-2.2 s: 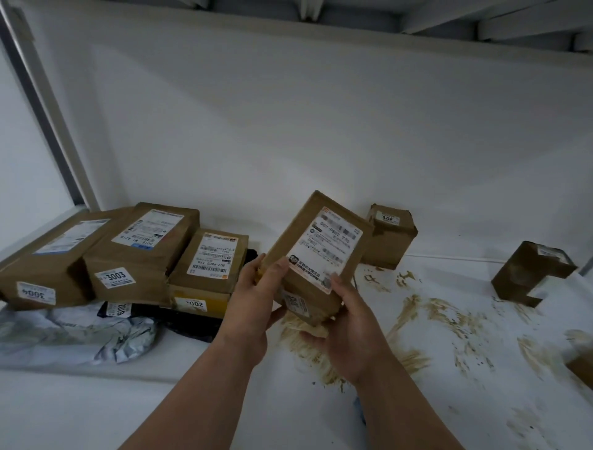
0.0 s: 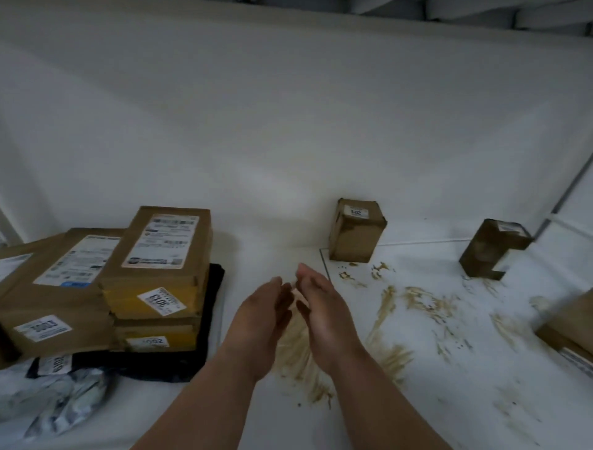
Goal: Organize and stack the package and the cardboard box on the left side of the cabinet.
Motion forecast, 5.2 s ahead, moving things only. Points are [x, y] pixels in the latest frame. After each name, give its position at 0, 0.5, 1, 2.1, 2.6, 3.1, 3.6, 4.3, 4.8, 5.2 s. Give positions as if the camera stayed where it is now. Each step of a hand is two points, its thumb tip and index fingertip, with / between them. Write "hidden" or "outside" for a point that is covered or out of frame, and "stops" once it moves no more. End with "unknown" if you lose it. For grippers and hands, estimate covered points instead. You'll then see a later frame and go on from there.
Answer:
brown box with blue-marked shipping label: [356, 230] [356, 230] [363, 225] [367, 276] [369, 266] [352, 266] [307, 274] [307, 276] [316, 273] [322, 295]
left hand: [282, 282]/[295, 280] [318, 240]/[330, 249] [335, 244]/[333, 241] [354, 281]/[353, 286] [361, 282]/[363, 287] [357, 267]/[333, 258] [299, 277]/[284, 290] [285, 275]/[297, 281] [303, 297]/[292, 286] [298, 341]/[296, 286]
right hand: [300, 282]/[291, 265] [366, 254]/[357, 259] [363, 237]/[356, 240] [378, 277]/[393, 267] [392, 271]/[395, 266] [378, 276]/[354, 272] [336, 277]/[318, 270] [349, 297]/[336, 296] [354, 277]/[329, 281] [346, 331]/[332, 300]

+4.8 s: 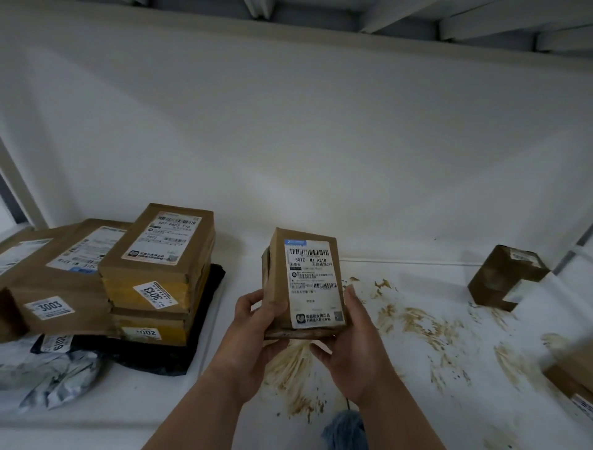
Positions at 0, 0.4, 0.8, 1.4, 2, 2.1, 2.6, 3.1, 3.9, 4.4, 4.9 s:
brown box with blue-marked shipping label: [304, 283] [308, 302] [308, 296] [304, 271] [241, 205] [225, 203] [210, 216] [215, 218] [159, 206] stops
left hand: [286, 306]/[279, 294] [276, 349]/[282, 294] [277, 350]/[282, 288] [257, 294]/[255, 275] [124, 231]/[137, 212] [94, 217]/[112, 204] [81, 199]/[105, 197] [59, 198]/[81, 192] [315, 279]/[324, 276] [569, 355]/[533, 342] [571, 300]/[553, 300]
right hand: [341, 291]/[318, 292] [325, 345]/[319, 312] [323, 346]/[322, 306] [324, 307]/[296, 310] [226, 230]/[210, 231] [196, 229]/[183, 225] [147, 217]/[160, 212] [174, 236]/[170, 227] [295, 286]/[274, 281] [551, 336]/[496, 321] [592, 323]/[549, 308]

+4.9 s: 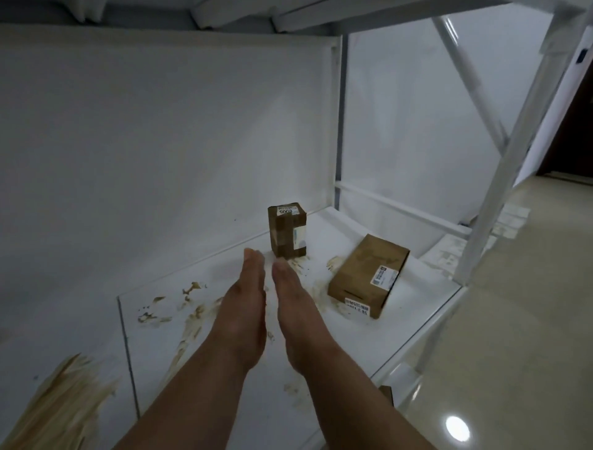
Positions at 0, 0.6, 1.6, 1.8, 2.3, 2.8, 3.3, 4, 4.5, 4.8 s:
flat stained cardboard box: [369, 276] [369, 276] [365, 267] [360, 254] [324, 234] [254, 265] [193, 274] [166, 278] [180, 289] [181, 297]
left hand: [253, 250]/[268, 250] [331, 226]/[327, 223] [355, 273]/[353, 267] [352, 265]/[346, 253] [317, 288]/[317, 263] [266, 284]/[246, 279] [237, 307]/[205, 290] [177, 326]/[171, 303] [177, 334]/[159, 315] [173, 336]/[170, 321]
right hand: [271, 263]/[268, 257] [357, 264]/[351, 278] [386, 279]/[383, 261] [388, 278]/[395, 266] [365, 269]/[365, 239] [300, 315]/[304, 284] [220, 332]/[227, 290] [169, 349]/[166, 319] [247, 301]/[244, 281] [251, 305]/[233, 314]

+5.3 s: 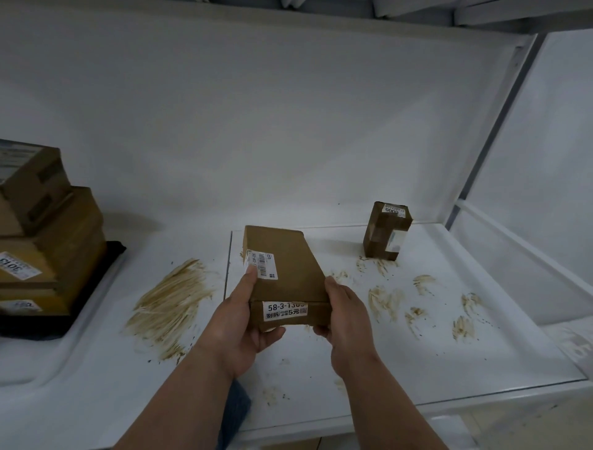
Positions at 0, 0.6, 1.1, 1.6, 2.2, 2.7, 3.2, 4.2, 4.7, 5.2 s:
flat stained cardboard box: [284, 276] [287, 267] [275, 270] [271, 268] [311, 266] [291, 264] [293, 263] [284, 266] [275, 273] [118, 258]
left hand: [258, 266]/[277, 276] [268, 303]/[267, 278] [264, 286]/[266, 282] [260, 285]/[261, 279] [264, 316]/[274, 281] [258, 275]/[252, 262] [253, 260]/[264, 252] [273, 280]/[241, 271] [243, 260]/[247, 265] [43, 268]/[64, 263]
right hand: [329, 278]/[315, 289] [331, 307]/[321, 288] [300, 287]/[320, 268] [319, 281]/[318, 273] [310, 294]/[312, 272] [312, 271]/[316, 265] [319, 273]/[316, 269] [308, 271]/[296, 264] [304, 269]/[292, 262] [156, 274]/[151, 257]

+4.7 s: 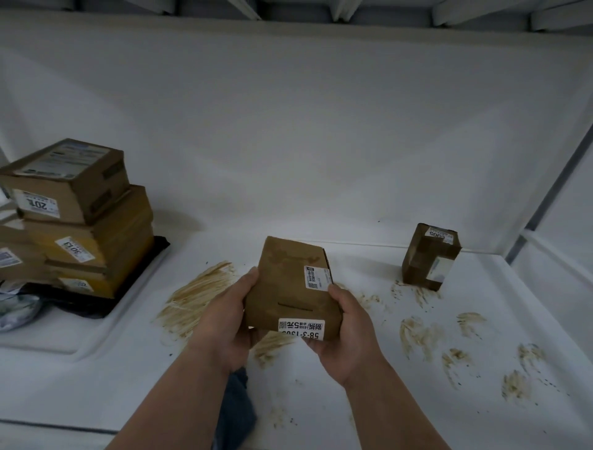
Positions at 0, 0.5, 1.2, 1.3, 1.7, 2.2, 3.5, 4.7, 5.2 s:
flat stained cardboard box: [294, 288] [166, 254] outside outside outside outside [17, 210] [17, 210] hidden
left hand: [262, 270]/[266, 276] [83, 256]/[102, 253] outside outside outside outside outside [125, 303]/[196, 318] unknown
right hand: [325, 287]/[313, 279] [175, 273]/[176, 256] outside outside outside outside outside/[20, 238] [160, 292]/[173, 292] [355, 326]/[349, 311]

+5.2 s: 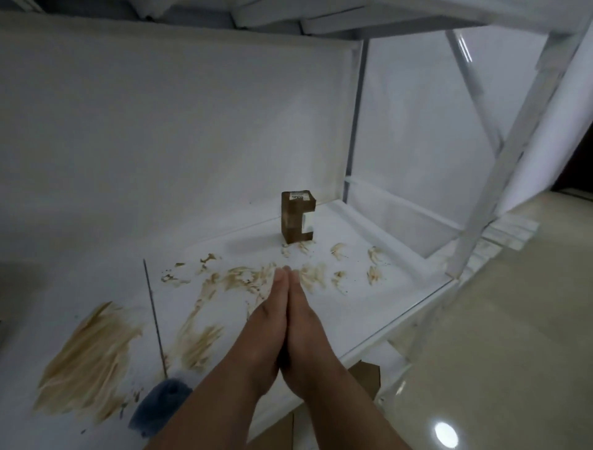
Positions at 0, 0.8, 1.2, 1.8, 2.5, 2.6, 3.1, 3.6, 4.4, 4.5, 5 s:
small dark taped box labeled 6005: [297, 217] [297, 217] [298, 213] [297, 225] [271, 241] [269, 245] [264, 261] [217, 274] [202, 285] [206, 283] [222, 288]
right hand: [277, 270]/[265, 271] [285, 214]/[275, 222] [291, 209]/[290, 199] [299, 218]/[301, 202] [293, 220]/[298, 223] [292, 224]/[298, 224] [290, 257]/[292, 253] [239, 274]/[232, 284] [224, 279]/[203, 297] [227, 278]/[208, 296] [246, 272]/[232, 290]

